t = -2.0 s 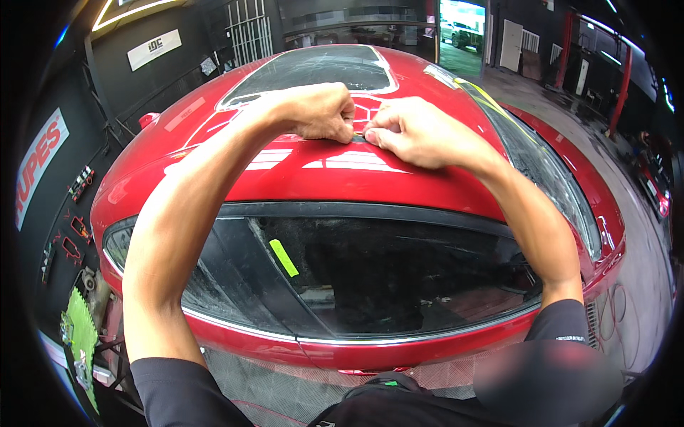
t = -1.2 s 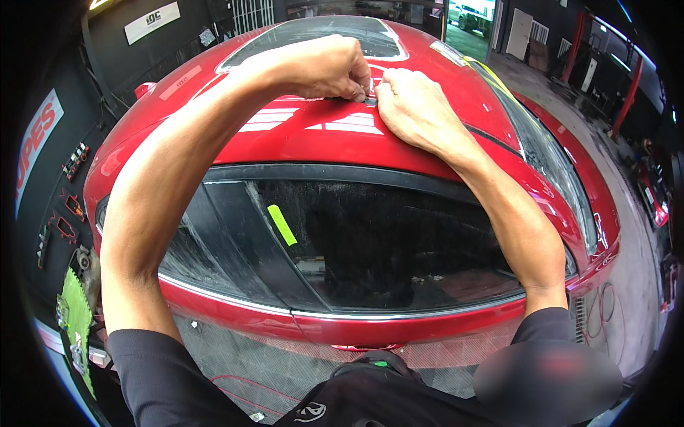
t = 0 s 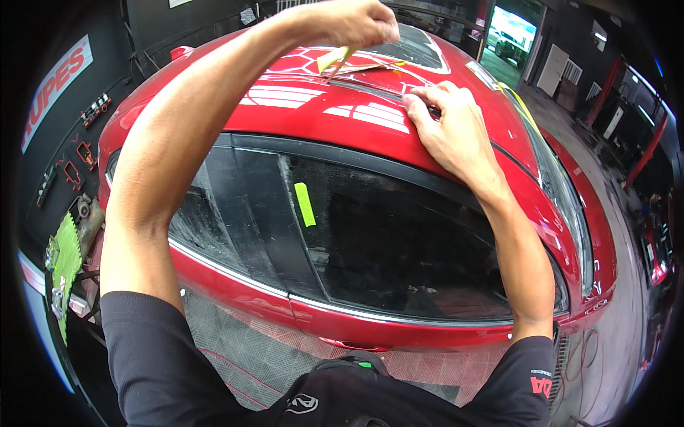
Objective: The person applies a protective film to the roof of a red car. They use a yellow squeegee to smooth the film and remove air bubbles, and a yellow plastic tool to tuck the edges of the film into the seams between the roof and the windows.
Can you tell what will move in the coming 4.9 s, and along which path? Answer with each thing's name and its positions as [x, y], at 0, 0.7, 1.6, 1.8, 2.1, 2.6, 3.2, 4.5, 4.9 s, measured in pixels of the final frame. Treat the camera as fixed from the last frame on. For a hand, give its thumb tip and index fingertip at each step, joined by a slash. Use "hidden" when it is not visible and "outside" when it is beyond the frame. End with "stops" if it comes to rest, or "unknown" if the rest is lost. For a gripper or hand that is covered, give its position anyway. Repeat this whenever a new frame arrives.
yellow masking tape with red film trim: [336, 58] [267, 16] [167, 48] [177, 45] [174, 44] [140, 65] [112, 82] [69, 119] [82, 185]
left hand: [399, 39]/[383, 43] outside [172, 56]/[180, 57] [190, 31]/[198, 37] [149, 32]/[156, 31] [94, 48]/[99, 49] [115, 86]/[125, 83] [61, 120]/[62, 113] [77, 182]/[81, 180]
right hand: [410, 103]/[419, 95] [265, 30]/[277, 43] [133, 18]/[141, 23] [123, 14]/[132, 16] [150, 29]/[163, 33] [147, 73]/[161, 76] [89, 67]/[96, 62] [79, 107]/[92, 102] [123, 114]/[129, 109]

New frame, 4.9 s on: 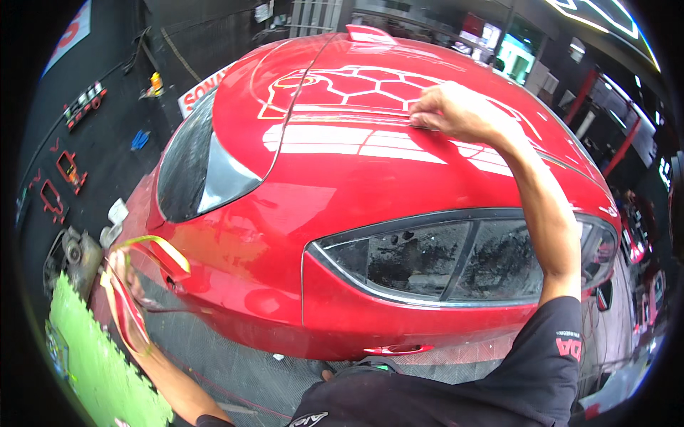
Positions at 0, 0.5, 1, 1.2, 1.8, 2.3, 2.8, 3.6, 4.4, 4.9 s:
yellow masking tape with red film trim: [134, 262] [223, 381] [248, 371] [242, 342] [213, 277] [324, 200] [324, 208] [327, 207] [347, 211] [340, 211]
left hand: [118, 258]/[123, 249] [223, 383]/[219, 382] [244, 370]/[243, 374] [212, 341]/[211, 344] [221, 188]/[223, 185] [407, 120]/[405, 116] [405, 118]/[399, 112] [402, 114]/[396, 116] [408, 113]/[398, 118] [401, 109]/[390, 116]
right hand: [418, 119]/[419, 114] [414, 121]/[423, 118] [446, 133]/[448, 128] [445, 129]/[450, 131] [445, 123]/[449, 127] [444, 116]/[435, 120] [440, 111]/[434, 120] [439, 112]/[431, 117] [444, 111]/[434, 120] [445, 117]/[435, 122]

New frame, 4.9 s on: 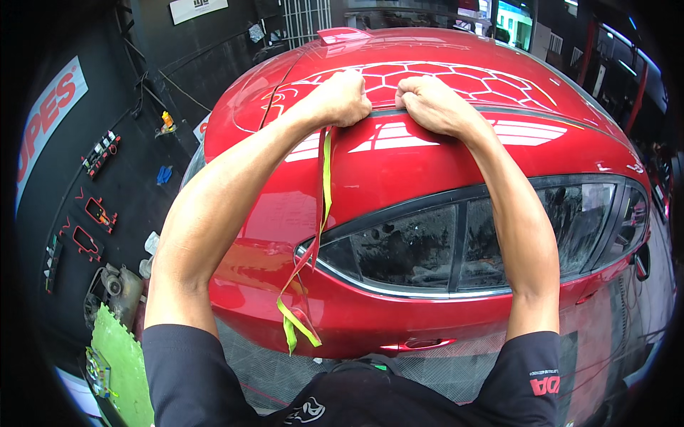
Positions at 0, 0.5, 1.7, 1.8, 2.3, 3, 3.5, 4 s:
yellow masking tape with red film trim: [323, 213] [315, 209] [235, 222] [233, 218] [241, 202] [245, 190] [230, 216] [191, 214]
left hand: [364, 101]/[353, 111] [341, 90]/[332, 100] [202, 81]/[202, 88] [192, 81]/[193, 88] [199, 56]/[204, 59] [198, 68]/[198, 88] [237, 117]/[240, 126] [151, 132]/[151, 117]
right hand: [407, 98]/[402, 105] [412, 95]/[409, 105] [420, 94]/[418, 106] [420, 94]/[418, 106] [373, 94]/[393, 93] [260, 117]/[272, 125] [269, 96]/[265, 103] [289, 120]/[297, 117]

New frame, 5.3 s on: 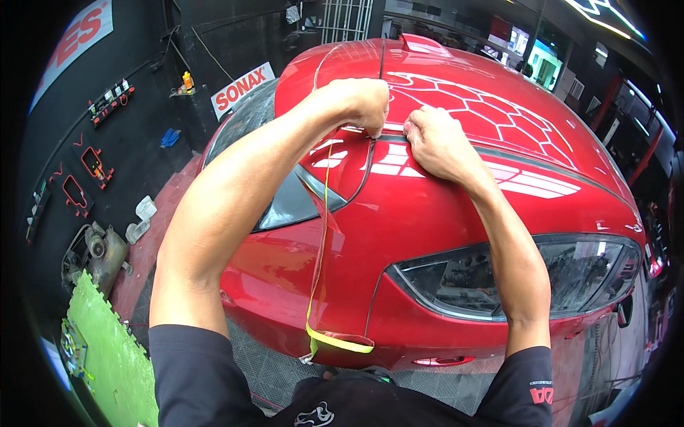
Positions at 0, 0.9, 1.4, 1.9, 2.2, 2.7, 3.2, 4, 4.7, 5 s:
yellow masking tape with red film trim: [323, 235] [321, 233] [314, 233] [314, 232] [324, 239] [319, 245] [317, 240] [324, 243] stops
left hand: [369, 137]/[371, 129] [368, 132]/[366, 128] [360, 117]/[359, 114] [370, 127]/[369, 125] [371, 136]/[365, 130] [372, 135]/[364, 131] [373, 129]/[372, 123] [369, 136]/[364, 130] [369, 133]/[370, 131] [370, 128]/[367, 131]
right hand: [409, 127]/[413, 132] [410, 133]/[409, 133] [406, 133]/[407, 131] [409, 134]/[406, 134] [412, 137]/[408, 135] [412, 132]/[409, 133] [415, 133]/[412, 135] [413, 134]/[408, 134] [398, 155]/[408, 138] [402, 146]/[409, 140]

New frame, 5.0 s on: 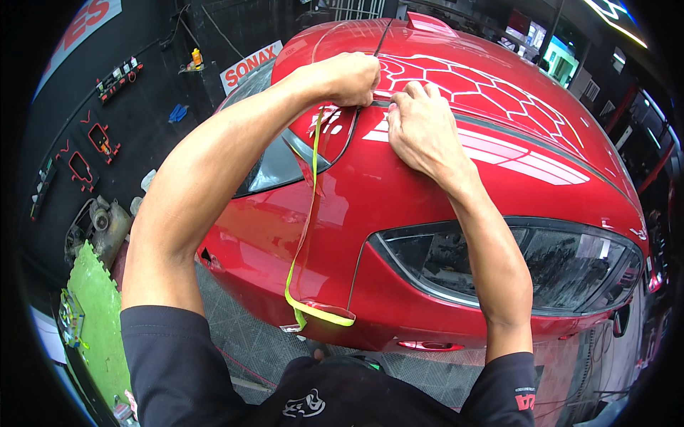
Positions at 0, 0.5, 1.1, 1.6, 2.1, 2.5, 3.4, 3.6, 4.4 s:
yellow masking tape with red film trim: [309, 213] [303, 211] [304, 210] [299, 205] [297, 205] [300, 204] [302, 203] [302, 201] [289, 243]
left hand: [362, 94]/[359, 96] [364, 102]/[356, 98] [368, 92]/[367, 90] [368, 97]/[371, 93] [365, 97]/[365, 93] [370, 98]/[369, 96] [383, 81]/[375, 77] [386, 39]/[372, 43] [296, 107]/[294, 126]
right hand: [393, 111]/[402, 106] [396, 104]/[402, 99] [402, 105]/[402, 101] [401, 106]/[401, 101] [401, 106]/[400, 99] [402, 105]/[401, 100] [395, 97]/[397, 97] [396, 93]/[401, 96] [501, 31]/[491, 45]

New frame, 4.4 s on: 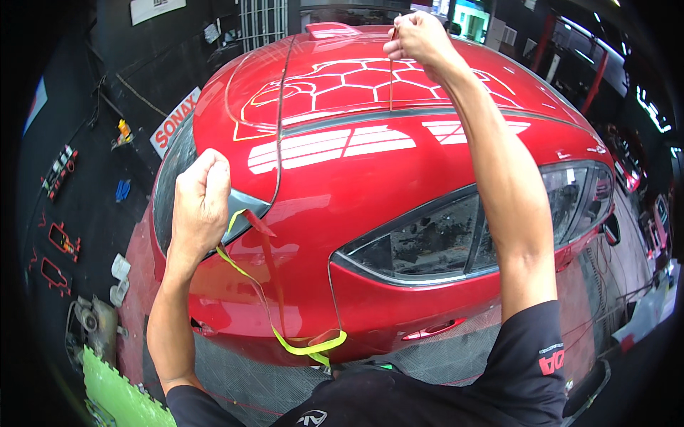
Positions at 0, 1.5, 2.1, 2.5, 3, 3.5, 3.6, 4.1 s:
yellow masking tape with red film trim: [260, 290] [350, 299] [442, 402] [494, 368] [356, 403] [305, 382] [283, 385] [195, 326]
left hand: [222, 163]/[226, 181] [407, 402]/[405, 347] [350, 370]/[346, 350] [414, 416]/[434, 390] [325, 412]/[333, 395] [292, 384]/[285, 365] [266, 394]/[261, 367] [216, 367]/[211, 353]
right hand: [397, 18]/[391, 35] [453, 295]/[414, 335] [602, 364]/[567, 373] [623, 330]/[574, 347] [379, 381]/[332, 335] [324, 290]/[306, 329] [309, 290]/[296, 332] [198, 288]/[163, 287]

